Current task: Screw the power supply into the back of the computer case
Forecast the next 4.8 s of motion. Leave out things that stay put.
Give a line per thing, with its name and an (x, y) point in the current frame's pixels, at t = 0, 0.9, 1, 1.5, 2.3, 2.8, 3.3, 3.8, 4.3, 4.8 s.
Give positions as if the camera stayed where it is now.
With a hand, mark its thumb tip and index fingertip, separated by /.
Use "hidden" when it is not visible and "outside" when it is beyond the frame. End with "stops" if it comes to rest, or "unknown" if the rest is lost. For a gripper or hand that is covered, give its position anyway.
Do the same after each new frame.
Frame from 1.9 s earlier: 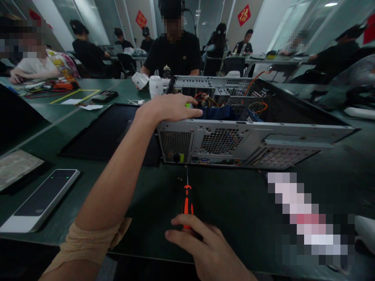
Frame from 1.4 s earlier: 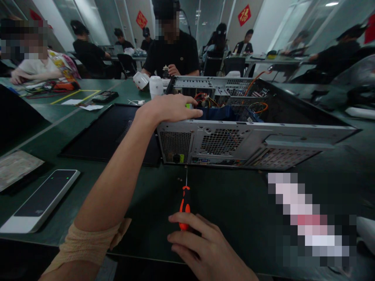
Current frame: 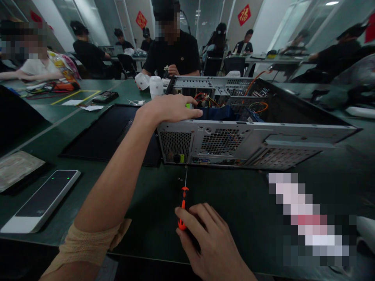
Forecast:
right hand: (184, 225)/(175, 213) (183, 228)/(175, 219) (186, 227)/(176, 218) (185, 222)/(176, 211) (183, 222)/(178, 206) (181, 224)/(174, 212) (183, 230)/(175, 208) (185, 229)/(176, 214) (183, 226)/(173, 215) (182, 226)/(183, 214)

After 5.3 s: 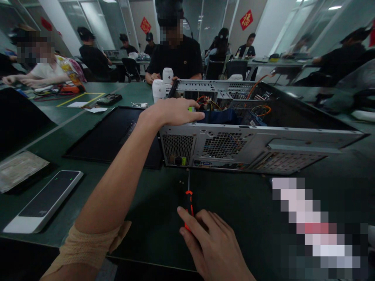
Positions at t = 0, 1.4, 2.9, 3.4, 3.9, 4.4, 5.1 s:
orange and black screwdriver: (189, 203) (187, 203) (198, 203) (192, 204) (190, 204) (191, 203) (186, 204)
right hand: (186, 225)/(179, 209) (179, 229)/(174, 224) (198, 210)/(192, 216) (186, 228)/(185, 209) (189, 232)/(180, 216) (192, 231)/(183, 215) (184, 230)/(183, 218)

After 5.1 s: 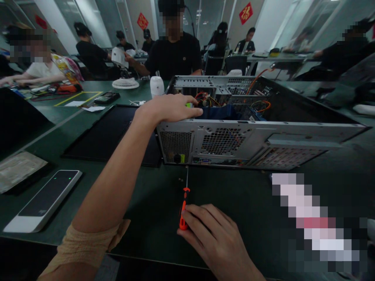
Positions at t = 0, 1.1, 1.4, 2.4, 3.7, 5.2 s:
right hand: (183, 227)/(181, 215) (182, 226)/(178, 216) (183, 229)/(176, 217) (181, 224)/(177, 220) (184, 227)/(172, 220) (185, 226)/(175, 217)

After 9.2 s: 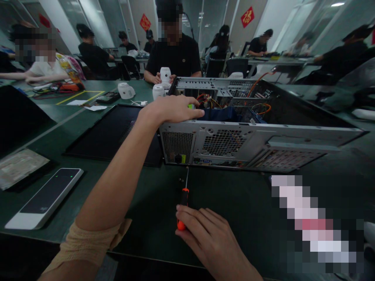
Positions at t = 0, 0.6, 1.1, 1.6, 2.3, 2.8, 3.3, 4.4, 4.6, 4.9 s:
right hand: (181, 229)/(175, 217) (180, 228)/(174, 221) (181, 229)/(176, 223) (183, 226)/(181, 226) (181, 229)/(170, 222) (182, 229)/(175, 217) (182, 227)/(176, 220) (183, 228)/(176, 219) (184, 228)/(175, 220) (185, 229)/(174, 213)

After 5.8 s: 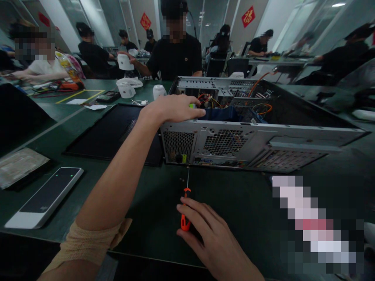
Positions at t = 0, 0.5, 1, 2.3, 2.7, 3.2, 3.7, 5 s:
right hand: (181, 228)/(177, 210) (182, 229)/(173, 217) (184, 228)/(180, 218) (187, 229)/(177, 222) (188, 232)/(173, 223) (186, 226)/(179, 220) (186, 228)/(175, 220) (179, 231)/(174, 213)

